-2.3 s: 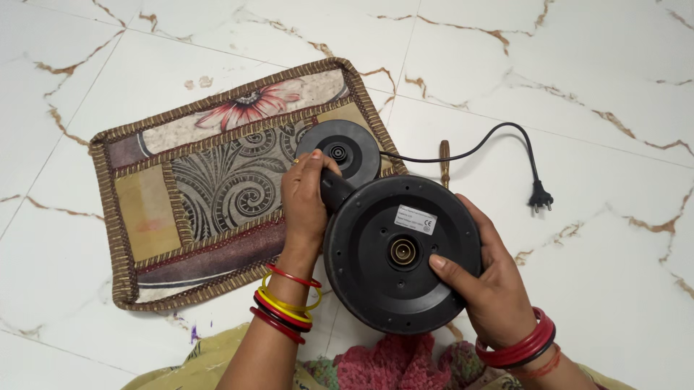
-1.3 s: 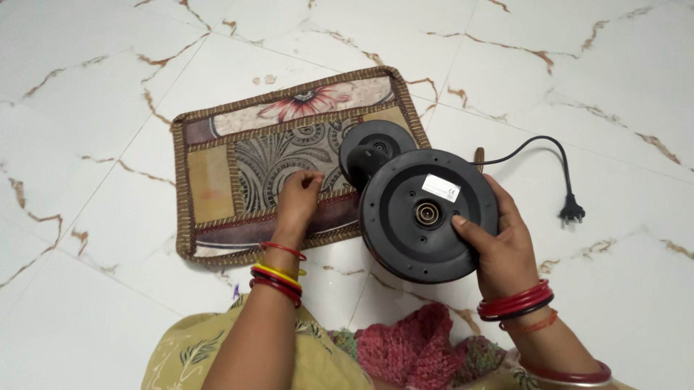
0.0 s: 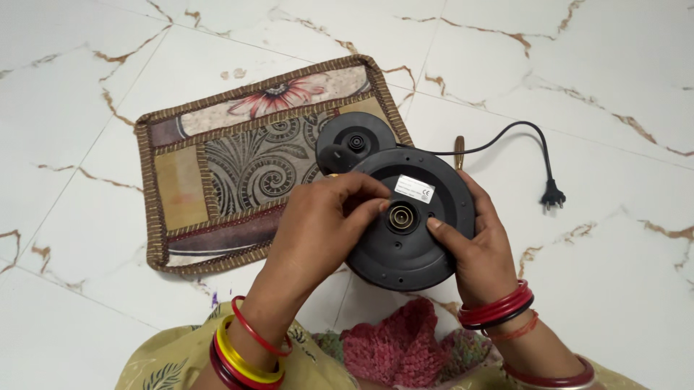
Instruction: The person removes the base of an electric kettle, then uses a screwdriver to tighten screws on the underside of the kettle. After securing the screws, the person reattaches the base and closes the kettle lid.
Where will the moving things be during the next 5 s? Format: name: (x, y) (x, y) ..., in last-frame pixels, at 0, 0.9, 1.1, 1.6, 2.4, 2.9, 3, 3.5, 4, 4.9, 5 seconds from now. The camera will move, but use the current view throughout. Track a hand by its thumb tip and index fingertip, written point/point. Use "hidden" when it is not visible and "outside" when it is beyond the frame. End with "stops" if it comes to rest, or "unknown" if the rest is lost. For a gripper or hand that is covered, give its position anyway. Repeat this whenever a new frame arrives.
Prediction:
electric kettle with black bottom: (403, 218) (390, 217) stops
left hand: (384, 201)/(384, 189) (414, 217)/(415, 208) (413, 217)/(416, 210) (412, 222)/(423, 207) (413, 217)/(412, 210) (416, 217)/(422, 211) (410, 216)/(422, 208) (414, 218)/(425, 210) (416, 217)/(422, 211) (406, 218)/(419, 210) (406, 210)/(414, 203)

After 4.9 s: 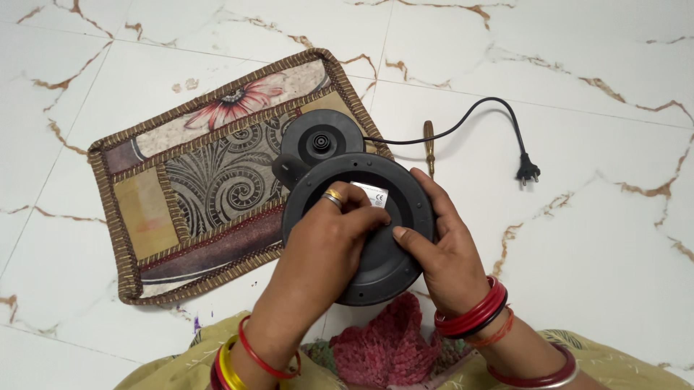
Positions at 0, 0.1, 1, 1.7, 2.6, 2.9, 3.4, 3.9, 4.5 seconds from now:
electric kettle with black bottom: (358, 225) (356, 225) (364, 221) (373, 222) (371, 216) stops
small silver screw: hidden (386, 223) hidden (399, 209) stops
left hand: (370, 225)/(383, 215) (368, 218)/(375, 209) (368, 240)/(392, 215) (294, 171)/(298, 153) (223, 207)/(223, 205) (233, 163)/(229, 157) (358, 236)/(358, 216) (360, 243)/(363, 220) (360, 241)/(371, 205)
right hand: (399, 233)/(411, 174) (398, 234)/(410, 175) (407, 226)/(417, 172) (409, 226)/(424, 170) (407, 220)/(421, 168) (404, 218)/(419, 169) (404, 215)/(420, 165) stops

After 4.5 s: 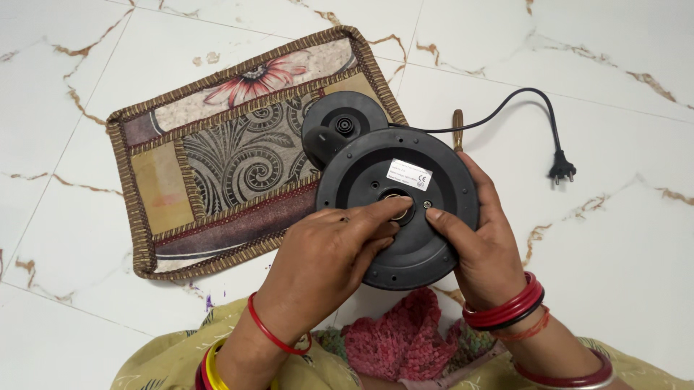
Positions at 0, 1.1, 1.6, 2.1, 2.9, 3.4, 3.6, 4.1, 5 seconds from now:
left hand: (388, 238)/(403, 201) (394, 247)/(383, 236) (380, 237)/(390, 226) (382, 243)/(389, 235) (395, 240)/(388, 237) (384, 244)/(379, 232) (391, 241)/(384, 238) (385, 236)/(394, 232) (388, 240)/(380, 236)

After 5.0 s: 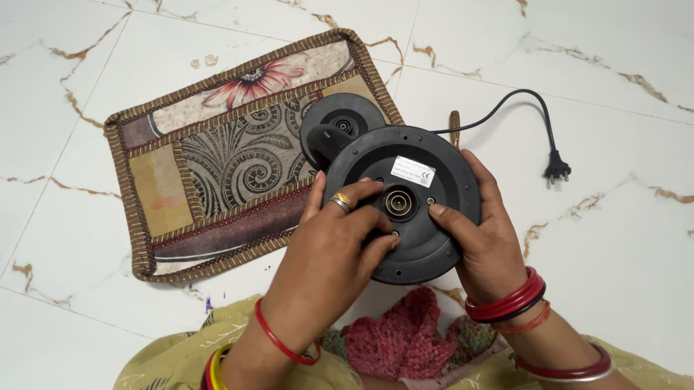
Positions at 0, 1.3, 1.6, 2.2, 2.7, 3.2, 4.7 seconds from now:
electric kettle with black bottom: (399, 203) (404, 201) (407, 200) (407, 200) (408, 202) (406, 202) (380, 215)
left hand: (391, 238)/(383, 234) (405, 231)/(397, 225) (401, 230)/(397, 225) (368, 193)/(352, 150) (402, 226)/(342, 139) (398, 228)/(355, 148) (398, 217)/(406, 211)
right hand: (439, 207)/(460, 156) (445, 206)/(460, 160) (448, 207)/(464, 160) (446, 205)/(468, 159) (433, 221)/(474, 148) (429, 220)/(471, 146) (420, 232)/(452, 152)

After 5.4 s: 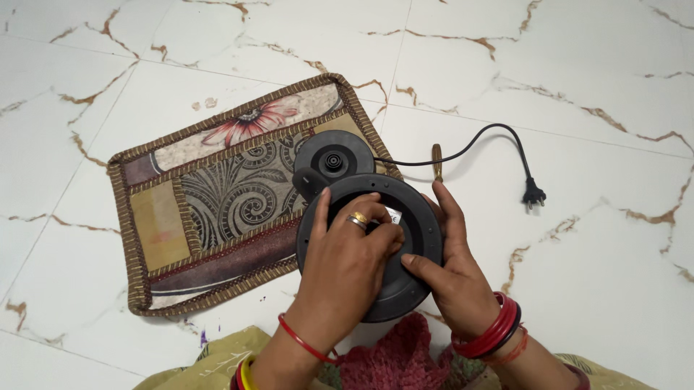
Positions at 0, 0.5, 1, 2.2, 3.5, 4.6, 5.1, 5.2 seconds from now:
electric kettle with black bottom: (370, 244) (369, 244) (370, 242) (383, 232) stops
brown-handled screwdriver: (437, 165) (437, 165) (437, 165) (433, 164) (469, 198) stops
left hand: (391, 244)/(394, 243) (394, 247)/(388, 243) (393, 239)/(398, 232) (342, 209)/(347, 171) (342, 212)/(346, 174) (344, 210)/(350, 174) stops
right hand: (408, 259)/(436, 183) (411, 259)/(440, 182) (409, 258)/(439, 182) (426, 169)/(433, 164) (466, 216)/(468, 172) (459, 215)/(465, 169) stops

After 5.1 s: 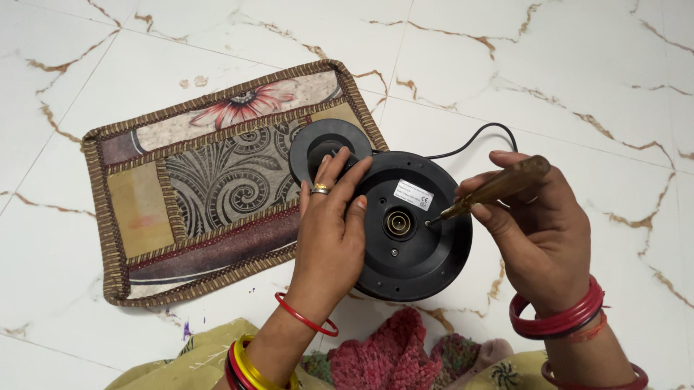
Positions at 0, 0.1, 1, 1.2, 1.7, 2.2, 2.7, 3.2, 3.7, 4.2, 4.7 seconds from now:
brown-handled screwdriver: (491, 190) (492, 188) (492, 188) (490, 189) (485, 193) (490, 195) (489, 198) (477, 200) (488, 196) (482, 201) (482, 199)
right hand: (483, 205)/(495, 159) (481, 203)/(496, 159) (481, 204)/(496, 159) (477, 207)/(483, 172) (463, 211)/(470, 188) (462, 212)/(470, 189) (465, 215)/(475, 191) (463, 217)/(467, 192) (460, 215)/(467, 200) (460, 221)/(464, 197) (460, 223)/(463, 197)

